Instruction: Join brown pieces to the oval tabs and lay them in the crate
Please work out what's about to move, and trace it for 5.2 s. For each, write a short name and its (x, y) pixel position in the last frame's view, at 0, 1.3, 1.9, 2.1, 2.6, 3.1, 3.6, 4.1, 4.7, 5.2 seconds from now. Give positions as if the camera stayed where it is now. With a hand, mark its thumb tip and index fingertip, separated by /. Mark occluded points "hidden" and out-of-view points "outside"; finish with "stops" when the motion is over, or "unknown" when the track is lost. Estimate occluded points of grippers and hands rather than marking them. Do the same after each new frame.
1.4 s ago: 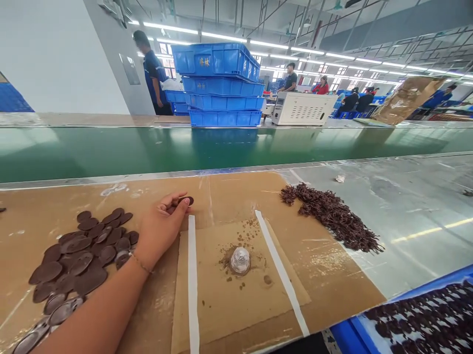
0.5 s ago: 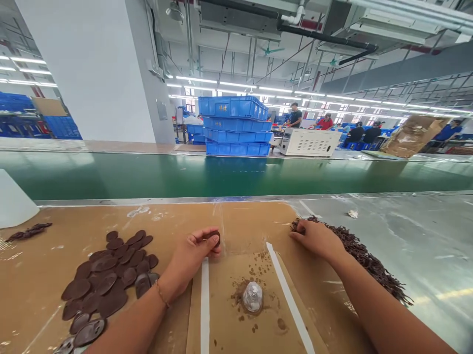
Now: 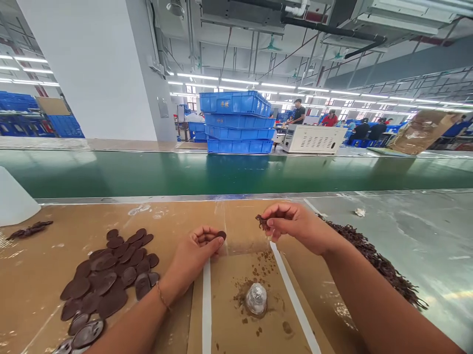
brown oval tab: (220, 236) (219, 242) (221, 234) (223, 234) (220, 233) (235, 246) (245, 261) (247, 264) stops
brown multi-legged piece: (262, 222) (263, 282) (259, 287) (258, 286) (258, 281) (259, 266) (259, 252) (254, 258) (249, 263) (251, 264)
left hand: (227, 237)/(219, 234) (227, 240)/(215, 235) (229, 242)/(226, 224) (231, 243)/(227, 223) (230, 242)/(227, 224) (245, 258)/(239, 236) (252, 277)/(249, 247) (253, 283)/(254, 255) (252, 276)/(249, 253) (253, 282)/(249, 256)
right hand: (267, 222)/(265, 220) (263, 287)/(262, 289) (260, 294)/(259, 297) (260, 293)/(260, 296) (259, 287)/(259, 291) (258, 264)/(259, 264) (262, 250)/(257, 249) (258, 258)/(253, 258) (257, 268)/(249, 263) (257, 268)/(253, 269)

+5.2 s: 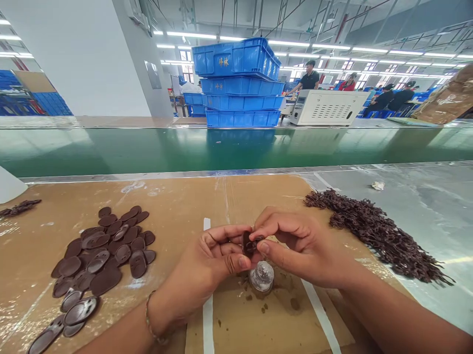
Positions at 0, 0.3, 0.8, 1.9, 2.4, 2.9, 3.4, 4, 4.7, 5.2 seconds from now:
brown oval tab: (248, 244) (245, 244) (248, 245) (246, 246) (240, 256) stops
brown multi-legged piece: (253, 243) (251, 246) (252, 244) (250, 243) (246, 250) stops
left hand: (256, 263)/(251, 234) (255, 257)/(251, 232) (259, 255)/(257, 235) (253, 255)/(257, 237) (250, 267)/(242, 246) (253, 262)/(240, 245) stops
right hand: (261, 247)/(256, 249) (255, 249)/(252, 250) (255, 248)/(254, 250) (253, 247)/(254, 251) (252, 256)/(253, 261) (251, 258)/(253, 264) (253, 259)/(251, 262) (251, 259)/(254, 261) stops

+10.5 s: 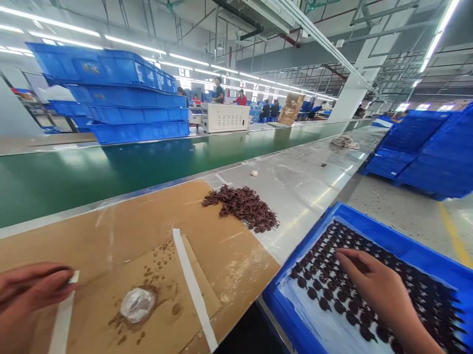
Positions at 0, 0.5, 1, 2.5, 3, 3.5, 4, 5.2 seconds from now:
brown oval tab: hidden (73, 277) (75, 280) (89, 279) (88, 279) (74, 282) (76, 301) (57, 312)
brown multi-legged piece: hidden hidden (205, 205) (122, 308) (120, 307) (102, 269) (76, 278) (56, 300)
right hand: (339, 257)/(338, 255) (216, 217)/(222, 216) (209, 212)/(206, 213) (125, 313)/(130, 319) (123, 313)/(129, 317) (98, 270)/(110, 265) (76, 273)/(85, 268) (64, 304)/(58, 305)

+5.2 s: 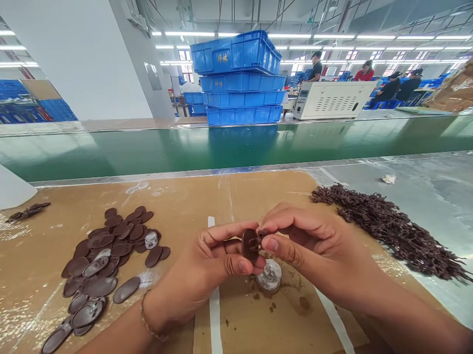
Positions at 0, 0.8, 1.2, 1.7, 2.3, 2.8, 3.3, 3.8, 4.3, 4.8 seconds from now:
brown oval tab: (250, 246) (248, 247) (247, 246) (250, 246) (241, 260) (242, 259) stops
brown multi-legged piece: (259, 238) (256, 245) (254, 245) (254, 242) (249, 252) (253, 250) (252, 251) (249, 253) stops
left hand: (255, 265)/(259, 228) (256, 263)/(259, 230) (258, 260)/(257, 229) (259, 260)/(260, 235) (256, 254)/(242, 248) (259, 262)/(243, 241) (261, 261)/(244, 242) (262, 257)/(245, 240) stops
right hand: (266, 244)/(264, 244) (262, 250)/(255, 248) (258, 255)/(252, 254) (255, 248)/(261, 261) (249, 259)/(270, 272) (252, 252)/(271, 274) (249, 254)/(275, 278) (249, 252)/(274, 274) (246, 259)/(270, 275) (246, 258)/(272, 277)

